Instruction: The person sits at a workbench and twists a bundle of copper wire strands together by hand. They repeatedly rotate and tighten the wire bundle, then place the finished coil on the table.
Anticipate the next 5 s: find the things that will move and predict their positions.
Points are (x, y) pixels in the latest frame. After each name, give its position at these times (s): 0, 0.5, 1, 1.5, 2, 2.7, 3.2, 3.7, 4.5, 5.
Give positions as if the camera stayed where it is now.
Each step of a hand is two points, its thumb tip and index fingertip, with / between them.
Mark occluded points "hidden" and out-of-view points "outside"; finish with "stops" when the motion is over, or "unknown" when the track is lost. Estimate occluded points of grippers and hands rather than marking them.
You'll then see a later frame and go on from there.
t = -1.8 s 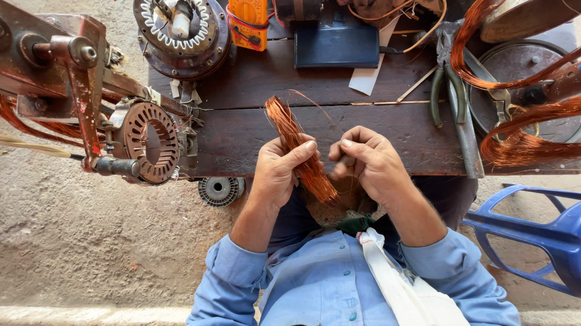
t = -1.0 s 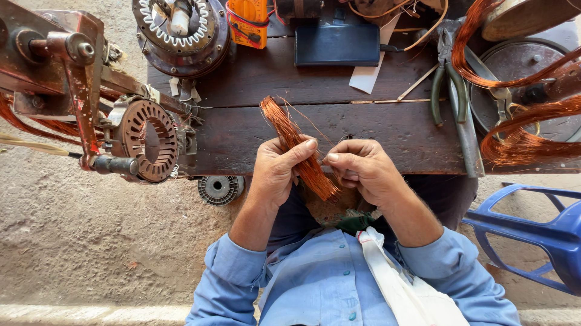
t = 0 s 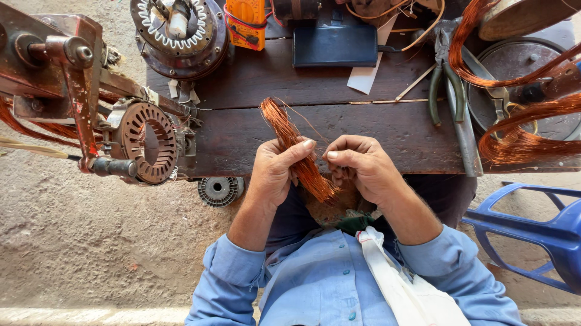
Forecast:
right hand: (332, 153)/(330, 155) (341, 146)/(338, 149) (329, 157)/(327, 158) (335, 148)/(334, 152) (332, 154)/(329, 157) (339, 147)/(337, 154) (347, 141)/(343, 148) (330, 162)/(327, 161) (348, 147)/(344, 151) (331, 163)/(329, 166)

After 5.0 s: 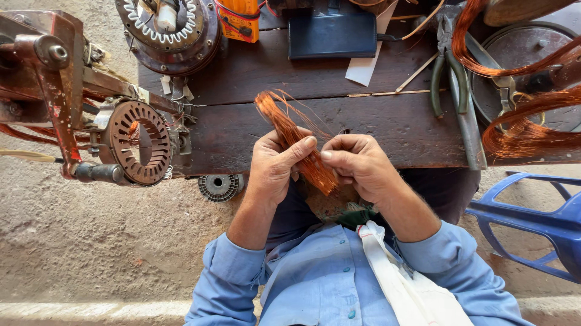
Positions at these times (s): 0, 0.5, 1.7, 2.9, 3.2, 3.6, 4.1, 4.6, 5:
right hand: (327, 153)/(325, 156) (352, 127)/(347, 133) (348, 133)/(345, 141) (330, 154)/(327, 151) (331, 151)/(329, 152) (344, 137)/(340, 145) (327, 165)/(326, 164) (337, 152)/(336, 158) (336, 164)/(335, 168)

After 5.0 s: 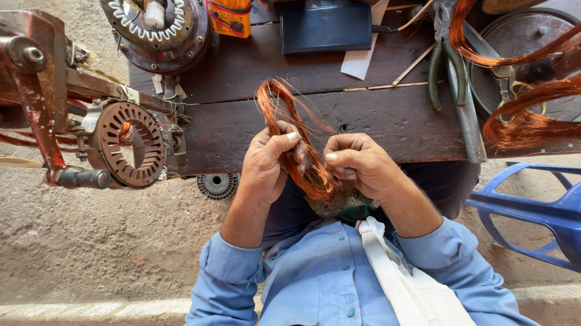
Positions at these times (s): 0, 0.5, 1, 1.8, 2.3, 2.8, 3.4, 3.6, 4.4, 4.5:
left hand: (292, 134)/(292, 133) (289, 139)/(292, 141) (289, 136)/(291, 137) (290, 136)/(291, 135) (290, 135)/(291, 135) (294, 134)/(295, 133) (299, 134)/(302, 135) (303, 134)/(307, 135) (306, 140)/(308, 132) (307, 141)/(308, 134)
right hand: (331, 157)/(331, 162) (337, 164)/(331, 166) (334, 167)/(330, 168) (335, 164)/(338, 159) (335, 162)/(331, 151) (335, 161)/(329, 146) (336, 140)/(328, 128) (331, 148)/(322, 138) (333, 148)/(329, 117) (328, 161)/(326, 122)

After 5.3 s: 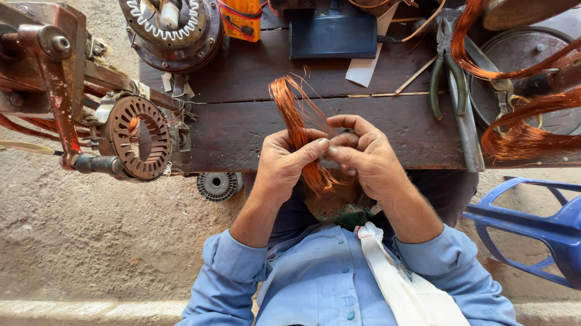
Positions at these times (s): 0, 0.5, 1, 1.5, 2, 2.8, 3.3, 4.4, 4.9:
copper wire coil: (301, 137) (304, 140) (309, 141) (322, 132) (317, 134) (316, 136) (317, 137) (324, 141) (324, 140)
left hand: (321, 142)/(324, 136) (318, 139)/(323, 138) (315, 140)/(318, 142) (315, 144)/(318, 130) (318, 143)/(321, 140) (317, 140)/(318, 139) (316, 143)/(317, 143) (328, 145)/(332, 146) (327, 146)/(327, 140)
right hand: (332, 148)/(330, 122) (328, 158)/(323, 148) (347, 135)/(340, 147) (353, 133)/(352, 144) (340, 149)/(338, 152) (336, 155)/(333, 156) (339, 153)/(335, 156) (344, 156)/(343, 156) (356, 153)/(350, 158)

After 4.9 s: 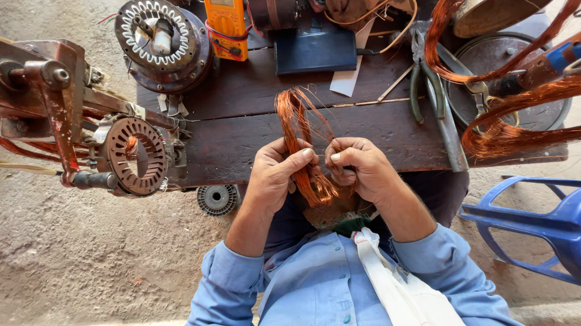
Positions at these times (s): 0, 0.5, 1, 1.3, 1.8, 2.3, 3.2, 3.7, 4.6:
right hand: (336, 156)/(331, 162) (351, 159)/(346, 165) (331, 159)/(323, 163) (323, 169)/(322, 165) (331, 159)/(327, 159) (321, 173)/(316, 165) (330, 154)/(327, 155) (326, 168)/(323, 166) (335, 165)/(330, 165)

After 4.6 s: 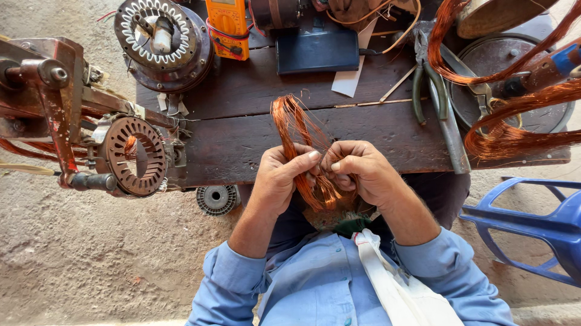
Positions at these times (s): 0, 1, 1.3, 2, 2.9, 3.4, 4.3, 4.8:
copper wire coil: (304, 152) (307, 152) (306, 150) (304, 150) (304, 150) (308, 147) (313, 148) (319, 151)
left hand: (312, 154)/(315, 154) (311, 149)/(314, 144) (313, 149)/(314, 145) (311, 151)/(311, 145) (307, 155)/(306, 138) (301, 150)/(303, 137) (305, 153)/(307, 140) (312, 164)/(312, 139)
right hand: (336, 166)/(332, 167) (331, 168)/(330, 164) (330, 174)/(331, 171) (330, 175)/(326, 157) (325, 168)/(324, 169) (347, 149)/(340, 150) (350, 155)/(341, 135) (329, 154)/(324, 150)

